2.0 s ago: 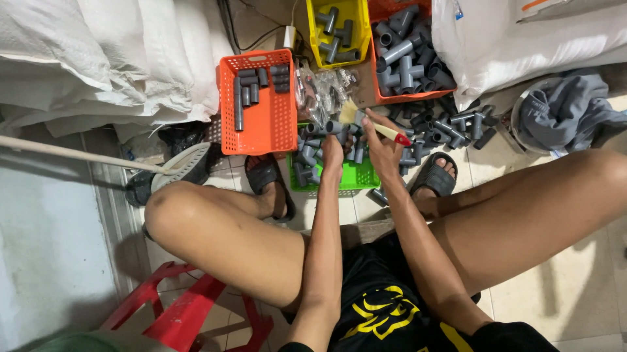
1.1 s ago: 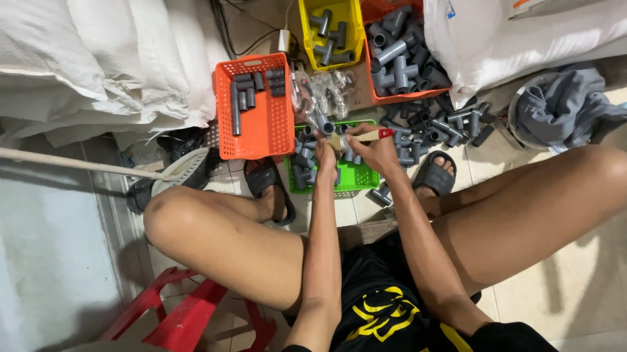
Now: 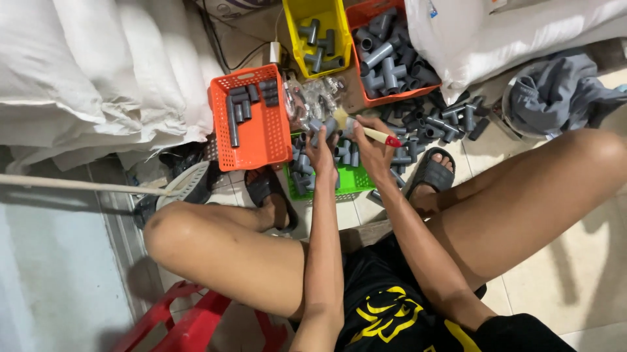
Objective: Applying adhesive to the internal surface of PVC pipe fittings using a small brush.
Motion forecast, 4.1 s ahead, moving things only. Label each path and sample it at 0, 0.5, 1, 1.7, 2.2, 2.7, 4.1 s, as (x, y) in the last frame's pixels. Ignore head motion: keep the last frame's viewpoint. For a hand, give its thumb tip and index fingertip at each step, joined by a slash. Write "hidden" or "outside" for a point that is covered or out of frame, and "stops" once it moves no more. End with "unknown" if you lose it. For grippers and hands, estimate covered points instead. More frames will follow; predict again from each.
small paintbrush with cream handle and red tip: (367, 131) (363, 132) (365, 131) (355, 134) (363, 129) (363, 137) (361, 137)
gray PVC tee fitting: (321, 128) (320, 133) (323, 128) (327, 138) (320, 134) (322, 139) (327, 142)
left hand: (323, 126)/(314, 128) (314, 129)/(323, 138) (316, 127)/(324, 134) (319, 119)/(330, 128) (324, 129)/(308, 132) (320, 135)/(326, 140) (315, 134)/(330, 140)
right hand: (354, 124)/(356, 118) (351, 127)/(350, 123) (352, 124)/(352, 118) (340, 132)/(340, 126) (349, 126)/(351, 118) (352, 137)/(353, 131) (347, 137)/(350, 131)

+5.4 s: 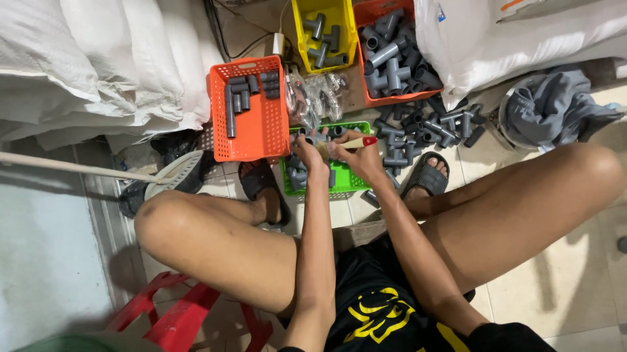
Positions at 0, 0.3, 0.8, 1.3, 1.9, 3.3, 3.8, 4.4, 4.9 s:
small paintbrush with cream handle and red tip: (347, 145) (359, 133) (353, 134) (347, 141) (363, 131) (346, 143) (373, 133) (362, 138) (362, 137)
gray PVC tee fitting: (312, 143) (321, 134) (322, 139) (319, 142) (330, 127) (326, 149) (332, 135) (327, 133) (320, 132)
left hand: (306, 122)/(295, 130) (323, 128)/(316, 124) (306, 127)/(323, 125) (305, 132)/(322, 119) (327, 123)/(335, 126) (313, 136)/(322, 138) (330, 115)/(329, 122) (321, 115)/(328, 125) (316, 123)/(319, 128)
right hand: (333, 146)/(336, 143) (348, 125)/(349, 124) (341, 128)/(345, 126) (331, 139)/(336, 137) (355, 122)/(355, 126) (330, 146)/(336, 141) (342, 133)/(343, 124) (341, 128)/(343, 120) (330, 133)/(337, 126)

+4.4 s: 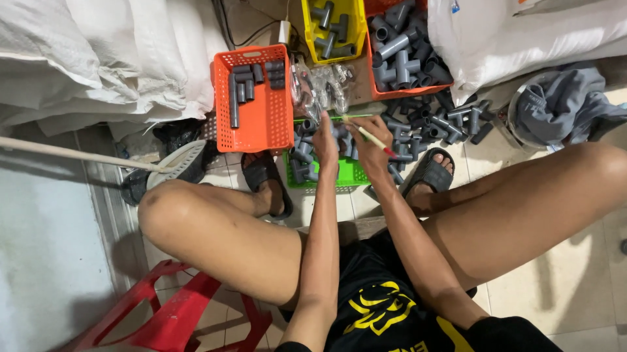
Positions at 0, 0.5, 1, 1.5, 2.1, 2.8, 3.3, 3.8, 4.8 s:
small paintbrush with cream handle and red tip: (368, 136) (368, 135) (358, 141) (391, 129) (387, 133) (380, 123) (387, 124) (373, 136) (373, 136)
gray PVC tee fitting: (332, 130) (325, 128) (318, 131) (341, 128) (339, 117) (323, 128) (338, 123) (331, 135) (325, 134)
left hand: (327, 111)/(334, 122) (321, 119)/(324, 124) (307, 127)/(306, 125) (335, 121)/(344, 122) (333, 112)/(340, 104) (319, 117)/(316, 119) (326, 119)/(342, 126) (329, 112)/(335, 120) (318, 117)/(321, 118)
right hand: (348, 125)/(350, 117) (336, 130)/(343, 122) (330, 146)/(333, 138) (356, 119)/(364, 112) (364, 119)/(368, 116) (341, 129)/(344, 123) (351, 118)/(360, 110) (336, 129)/(343, 121) (335, 134)/(342, 122)

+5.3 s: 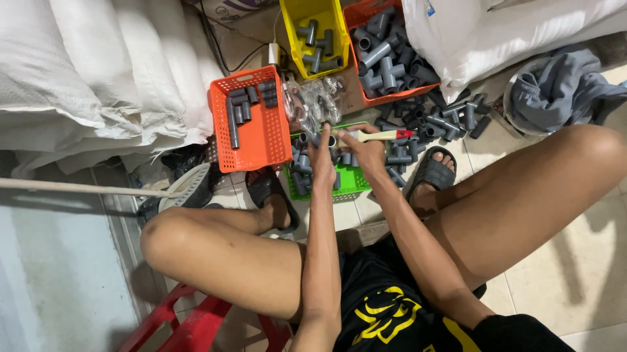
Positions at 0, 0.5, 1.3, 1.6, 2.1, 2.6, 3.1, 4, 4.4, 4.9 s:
small paintbrush with cream handle and red tip: (372, 137) (354, 143) (375, 141) (382, 135) (365, 145) (361, 131) (367, 126) (356, 132) (352, 137) (351, 127)
gray PVC tee fitting: (324, 140) (311, 143) (330, 139) (336, 130) (318, 136) (328, 133) (325, 132) (343, 140) (337, 147) (330, 146)
left hand: (328, 124)/(323, 129) (299, 132)/(308, 133) (346, 132)/(332, 130) (330, 136)/(329, 135) (328, 128)/(313, 128) (334, 131)/(322, 127) (325, 127)/(318, 119) (351, 144)/(344, 124) (346, 158)/(333, 134) (338, 153)/(335, 139)
right hand: (339, 133)/(347, 129) (323, 148)/(326, 139) (344, 138)/(349, 143) (349, 124)/(356, 121) (327, 146)/(334, 135) (334, 127)/(338, 121) (332, 132)/(335, 125) (339, 127)/(336, 124) (330, 151)/(330, 143) (329, 148)/(334, 142)

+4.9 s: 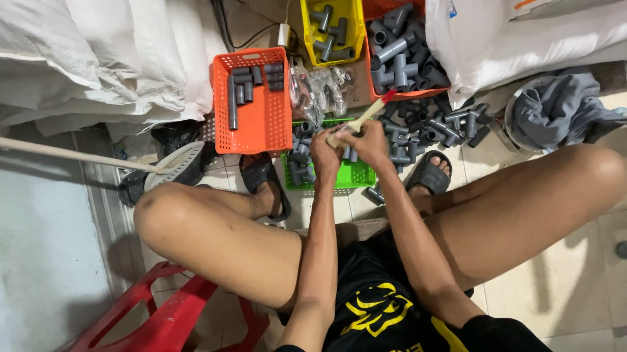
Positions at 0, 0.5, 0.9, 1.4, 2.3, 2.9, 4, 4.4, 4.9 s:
small paintbrush with cream handle and red tip: (362, 119) (367, 121) (382, 116) (392, 116) (375, 131) (383, 128) (389, 124) (376, 123) (373, 126)
gray PVC tee fitting: (335, 137) (336, 140) (345, 136) (351, 144) (334, 132) (335, 130) (335, 133) (326, 134) (325, 126)
left hand: (342, 144)/(341, 130) (345, 136)/(340, 128) (355, 142)/(346, 131) (367, 147)/(353, 138) (323, 128)/(337, 134) (322, 125)/(335, 133) (320, 125)/(333, 130) (319, 123)/(331, 129) (312, 127)/(322, 127)
right hand: (336, 138)/(342, 132) (338, 130)/(349, 127) (352, 118)/(363, 116) (362, 116)/(371, 119) (348, 123)/(357, 122) (354, 122)/(363, 118) (360, 119)/(372, 118) (344, 123)/(350, 118) (339, 131)/(346, 125)

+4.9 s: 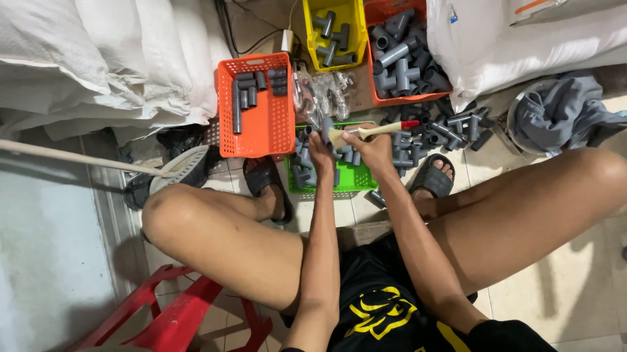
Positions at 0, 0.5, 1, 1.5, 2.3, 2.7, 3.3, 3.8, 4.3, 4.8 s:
small paintbrush with cream handle and red tip: (374, 131) (383, 131) (377, 128) (358, 137) (364, 135) (380, 133) (370, 136) (375, 130) (364, 138) (351, 150)
left hand: (314, 132)/(324, 132) (322, 130)/(333, 133) (331, 124)/(338, 119) (331, 130)/(328, 126) (326, 126)/(335, 134) (340, 123)/(335, 124) (315, 132)/(328, 132) (336, 125)/(337, 137) (331, 124)/(332, 130) (316, 126)/(330, 133)
right hand: (341, 136)/(348, 130) (354, 127)/(360, 122) (347, 134)/(354, 124) (337, 153)/(339, 145) (338, 140)/(341, 137) (349, 134)/(356, 136) (348, 137)/(351, 134) (346, 133)/(352, 127) (329, 150)/(331, 144) (328, 149)/(328, 144)

